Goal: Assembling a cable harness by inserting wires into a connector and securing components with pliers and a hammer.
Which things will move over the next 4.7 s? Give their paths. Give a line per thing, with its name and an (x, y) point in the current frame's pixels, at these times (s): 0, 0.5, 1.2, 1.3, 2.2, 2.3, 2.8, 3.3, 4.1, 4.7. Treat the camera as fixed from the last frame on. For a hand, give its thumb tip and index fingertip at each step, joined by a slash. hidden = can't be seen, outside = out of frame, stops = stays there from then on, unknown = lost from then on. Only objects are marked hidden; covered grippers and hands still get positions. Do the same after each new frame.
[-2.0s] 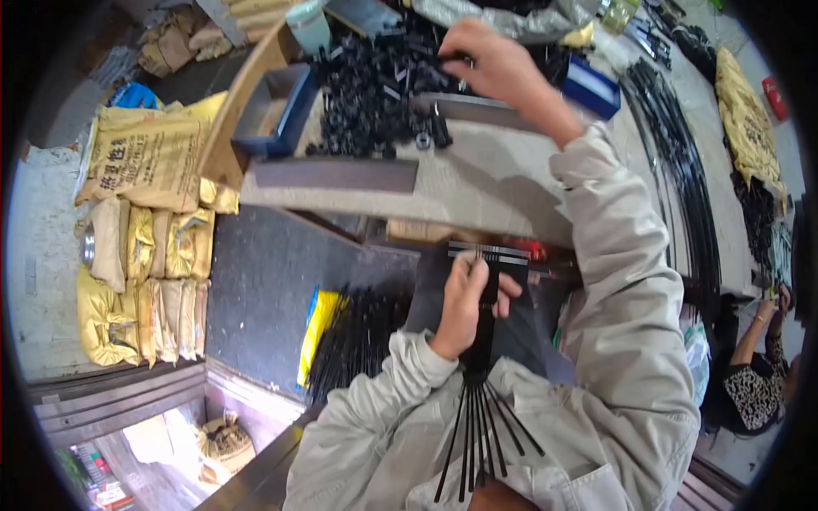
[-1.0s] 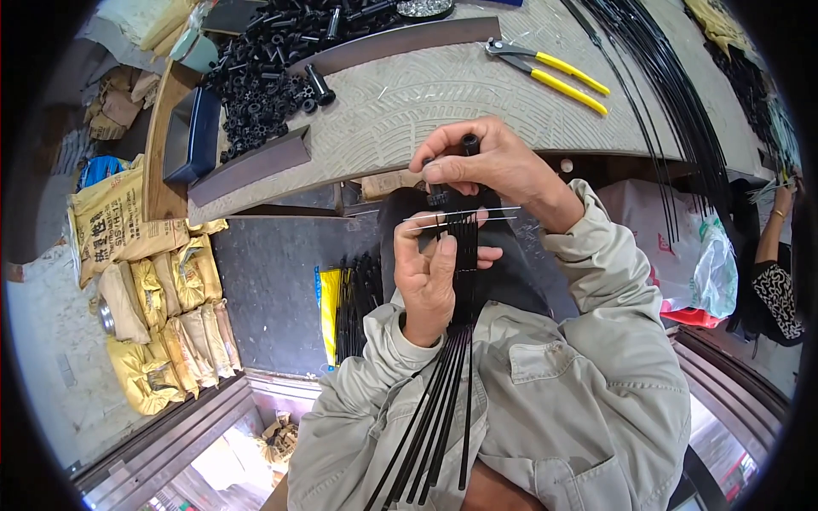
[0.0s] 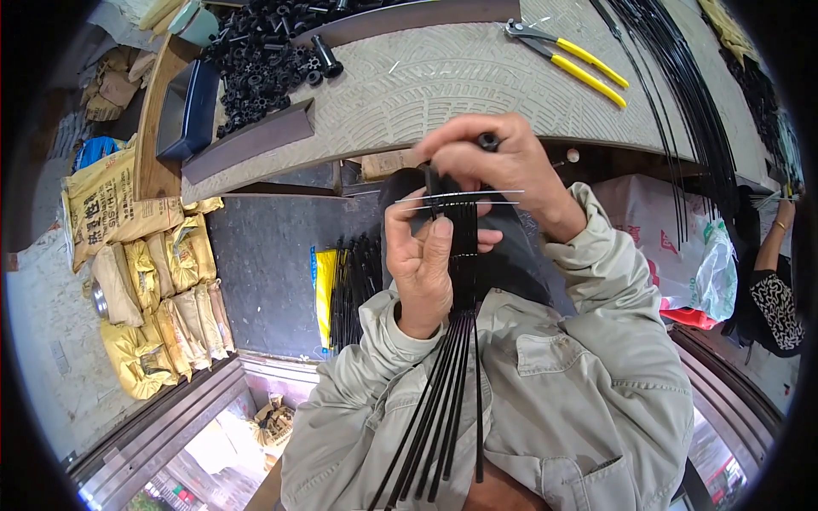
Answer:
short black plastic hub: (435, 189) (418, 187) (402, 199) (400, 202) (384, 197) (384, 197) (427, 193) (458, 191) (441, 182) (431, 182)
long black plastic runner sleeve: (488, 142) (523, 201) (483, 223) (484, 227) (462, 234) (462, 242) (529, 195) (442, 141) (437, 131) (417, 136)
left hand: (446, 220)/(433, 193) (435, 220)/(412, 194) (412, 236)/(388, 208) (411, 239)/(391, 214) (384, 221)/(387, 199) (386, 221)/(387, 198) (427, 225)/(422, 191) (447, 227)/(447, 193) (445, 215)/(435, 182) (439, 209)/(421, 175)
right hand: (442, 151)/(423, 145) (476, 189)/(461, 187) (434, 239)/(434, 232) (435, 240)/(435, 233) (420, 233)/(422, 218) (420, 235)/(421, 220) (554, 152)/(522, 142) (436, 173)/(402, 121) (401, 166)/(443, 131) (373, 173)/(431, 128)

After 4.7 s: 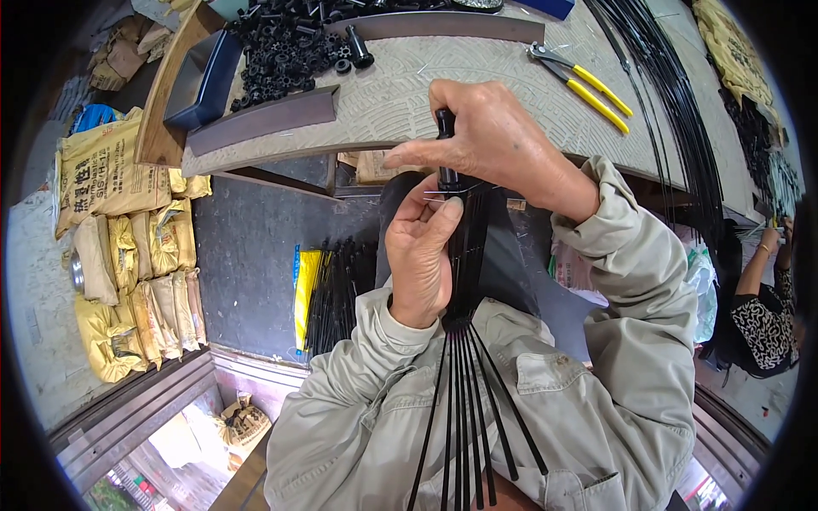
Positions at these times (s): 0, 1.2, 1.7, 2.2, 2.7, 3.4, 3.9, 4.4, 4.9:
bundle of black umbrella ribs threaded with wire: (458, 323) (469, 317) (471, 318) (473, 318) (416, 246) (311, 265) (311, 272) (316, 278) (316, 282)
short black plastic hub: (449, 180) (386, 198) (381, 203) (393, 216) (421, 192) (325, 240) (322, 249) (330, 257) (330, 265)
long black plastic runner sleeve: (446, 132) (368, 156) (359, 159) (370, 166) (405, 144) (285, 221) (282, 236) (284, 242) (287, 254)
left hand: (455, 206)/(438, 173) (381, 219)/(403, 185) (376, 222)/(392, 185) (389, 240)/(409, 193) (355, 258)/(398, 173) (328, 264)/(315, 229) (317, 267)/(324, 230) (320, 275)/(325, 237) (313, 288)/(335, 245)
right hand: (399, 161)/(459, 127) (425, 217)/(420, 219) (414, 231)/(414, 219) (421, 238)/(405, 229) (429, 235)/(431, 215) (364, 258)/(372, 241) (358, 274)/(372, 256) (361, 269)/(369, 256) (363, 281)/(371, 271)

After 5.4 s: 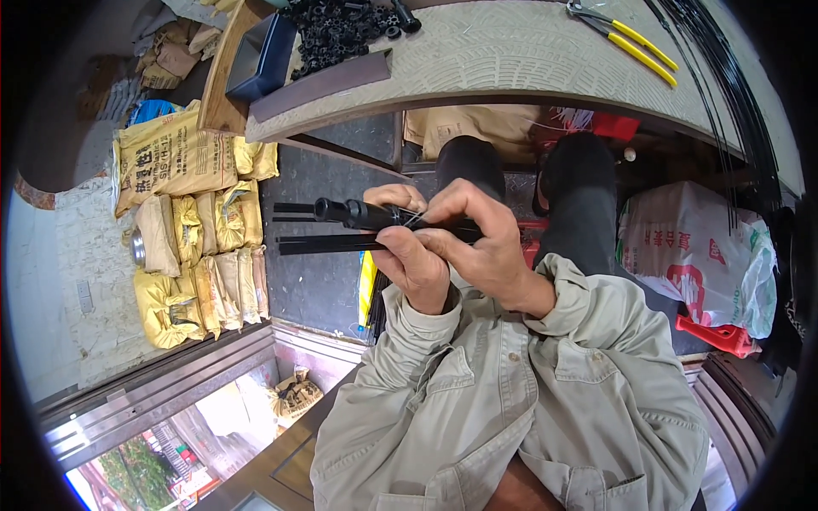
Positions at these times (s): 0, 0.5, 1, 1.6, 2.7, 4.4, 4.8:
bundle of black umbrella ribs threaded with wire: (371, 238) (377, 266) (421, 227) (503, 239) (439, 224) (473, 276) (456, 272)
short black plastic hub: (383, 218) (407, 242) (463, 209) hidden (477, 214) hidden hidden
long black plastic runner sleeve: (343, 212) (366, 249) (435, 200) (526, 217) (458, 208) (503, 253) (485, 254)
yellow-handled end-cutting pliers: (617, 33) (617, 33) (617, 33) (637, 34) (582, 158) (587, 269) (574, 257)
left hand: (375, 243)/(400, 198) (401, 276)/(424, 217) (494, 198)/(476, 173) (532, 214)/(518, 206) (508, 203)/(489, 195) (532, 289)/(545, 236) (522, 303)/(534, 229)
right hand: (418, 238)/(431, 220) (437, 254)/(436, 200) (506, 190)/(492, 145) (644, 57)/(651, 57) (546, 221)/(544, 187) (629, 325)/(604, 244) (614, 286)/(591, 221)

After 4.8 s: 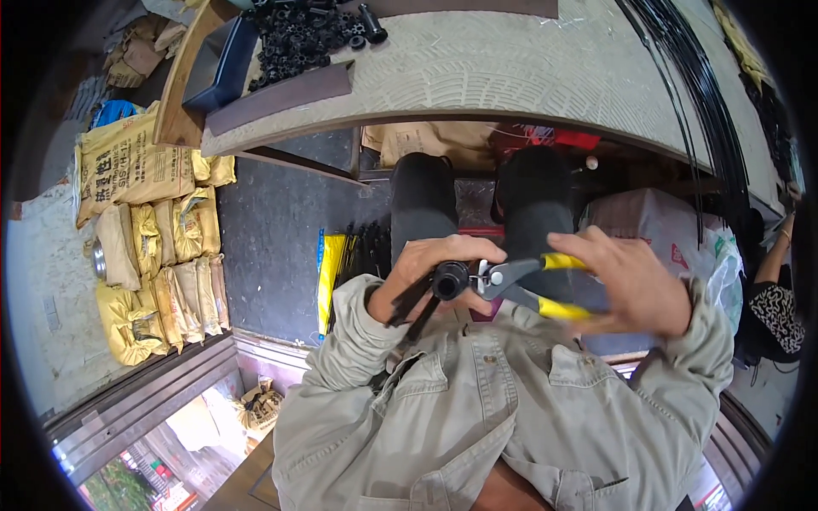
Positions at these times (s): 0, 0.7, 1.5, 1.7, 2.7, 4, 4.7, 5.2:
bundle of black umbrella ribs threaded with wire: (419, 300) (423, 276) (353, 275) (350, 272) (359, 269) (344, 271) (341, 290) (350, 273)
short black plastic hub: hidden hidden (392, 251) (392, 248) (400, 241) (389, 244) (405, 263) (409, 248)
long black plastic runner sleeve: (449, 281) (453, 256) (353, 253) (352, 247) (361, 239) (343, 243) (369, 268) (374, 249)
yellow-handled end-cutting pliers: (539, 284) (542, 243) (507, 217) (500, 231) (488, 193) (504, 221) (526, 255) (519, 233)
left hand: (487, 330)/(499, 256) (502, 287)/(492, 226) (436, 246)/(385, 170) (437, 243)/(384, 165) (448, 244)/(438, 215) (444, 244)/(401, 188) (454, 312)/(456, 233) (456, 284)/(443, 214)
right hand: (579, 308)/(557, 247) (577, 250)/(560, 219) (521, 205)/(491, 177) (512, 247)/(495, 210) (451, 246)/(463, 228) (501, 214)/(486, 191) (540, 286)/(525, 240) (551, 243)/(541, 215)

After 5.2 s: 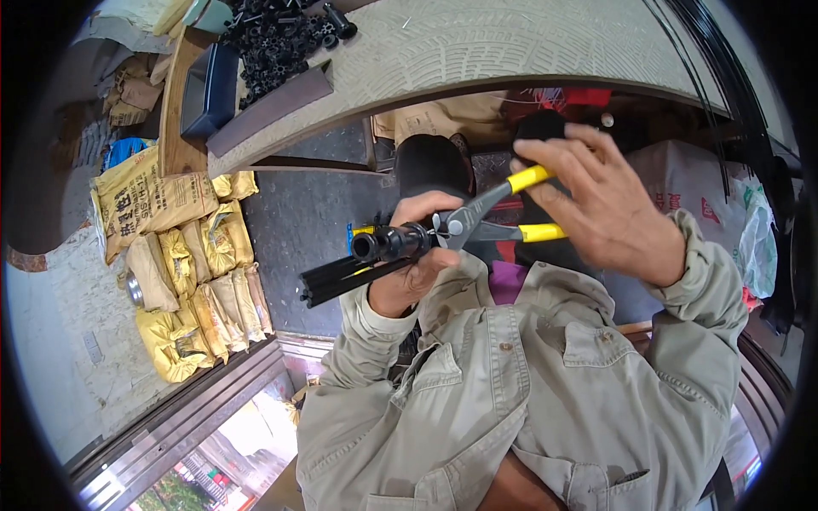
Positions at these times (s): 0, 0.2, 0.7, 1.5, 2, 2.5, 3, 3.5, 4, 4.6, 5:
bundle of black umbrella ribs threaded with wire: (354, 272) (359, 267) (357, 241) (356, 224) (340, 237) (337, 201) (398, 213) (460, 182) (364, 261) (397, 265) (414, 254)
short black plastic hub: (409, 240) (409, 237) (412, 216) (392, 196) (376, 209) (349, 179) (360, 189) (372, 200) (385, 213) (438, 224) (459, 217)
long black plastic runner sleeve: (374, 245) (376, 241) (381, 207) (369, 176) (351, 192) (321, 169) (420, 177) (409, 184) (395, 193) (431, 206) (449, 198)
yellow-handled end-cutting pliers: (509, 211) (501, 198) (506, 207) (492, 212) (488, 212) (487, 92) outside outside (453, 118) (521, 135) (494, 155)
left hand: (458, 271)/(442, 200) (451, 260)/(430, 193) (380, 242)/(433, 174) (359, 223)/(434, 185) (348, 238)/(417, 198) (330, 200)/(394, 160) (411, 192)/(445, 162) (464, 197)/(442, 169) (375, 225)/(411, 185) (431, 249)/(465, 190) (458, 238)/(480, 187)
right hand: (560, 215)/(544, 186) (555, 190)/(522, 154) (551, 218)/(536, 193) (512, 250)/(513, 233) (523, 240)/(517, 215) (503, 130)/(503, 113) outside outside (417, 199)/(421, 193) (470, 210)/(470, 197) (501, 192)/(501, 168)

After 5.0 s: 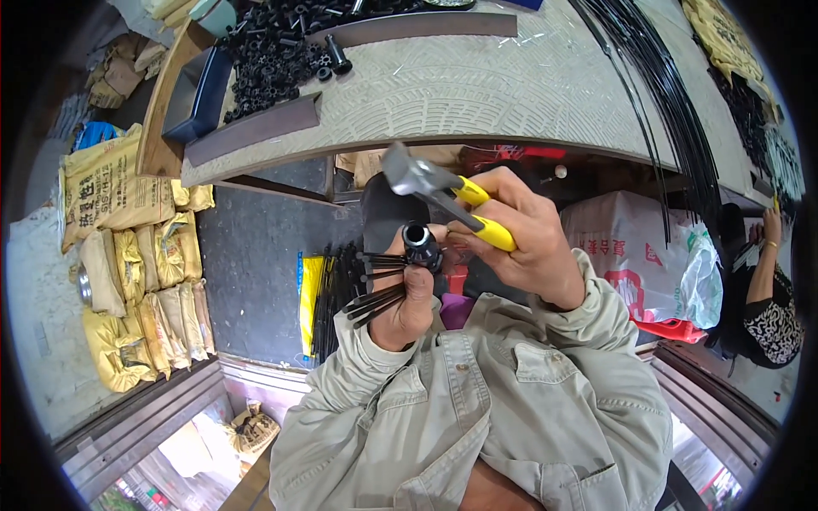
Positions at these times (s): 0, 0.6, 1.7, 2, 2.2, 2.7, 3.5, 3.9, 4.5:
bundle of black umbrella ribs threaded with wire: (383, 286) (369, 284) (337, 271) (340, 267) (338, 270) (341, 273) (356, 300) (301, 279) (357, 153)
short black plastic hub: (426, 257) (420, 257) (386, 249) (384, 244) (383, 246) (381, 245) (342, 247) (324, 248) hidden
long black plastic runner sleeve: (418, 239) (409, 241) (372, 232) (368, 228) (363, 231) (361, 230) (402, 263) (297, 237) hidden
yellow-handled end-cutting pliers: (460, 204) (490, 193) (465, 230) (467, 218) (471, 227) (469, 224) (489, 262) (497, 98) (422, 123)
left hand: (426, 275)/(444, 231) (410, 274)/(432, 233) (365, 268)/(415, 226) (361, 260)/(410, 220) (362, 263)/(410, 220) (367, 261)/(405, 214) (389, 293)/(432, 251) (309, 266)/(341, 212) (362, 253)/(348, 227)
right hand: (462, 237)/(465, 216) (437, 261)/(442, 243) (511, 226)/(484, 195) (524, 213)/(491, 172) (532, 226)/(501, 189) (523, 230)/(500, 196) (539, 281)/(520, 272) (520, 122)/(523, 96) (400, 172)/(366, 155)

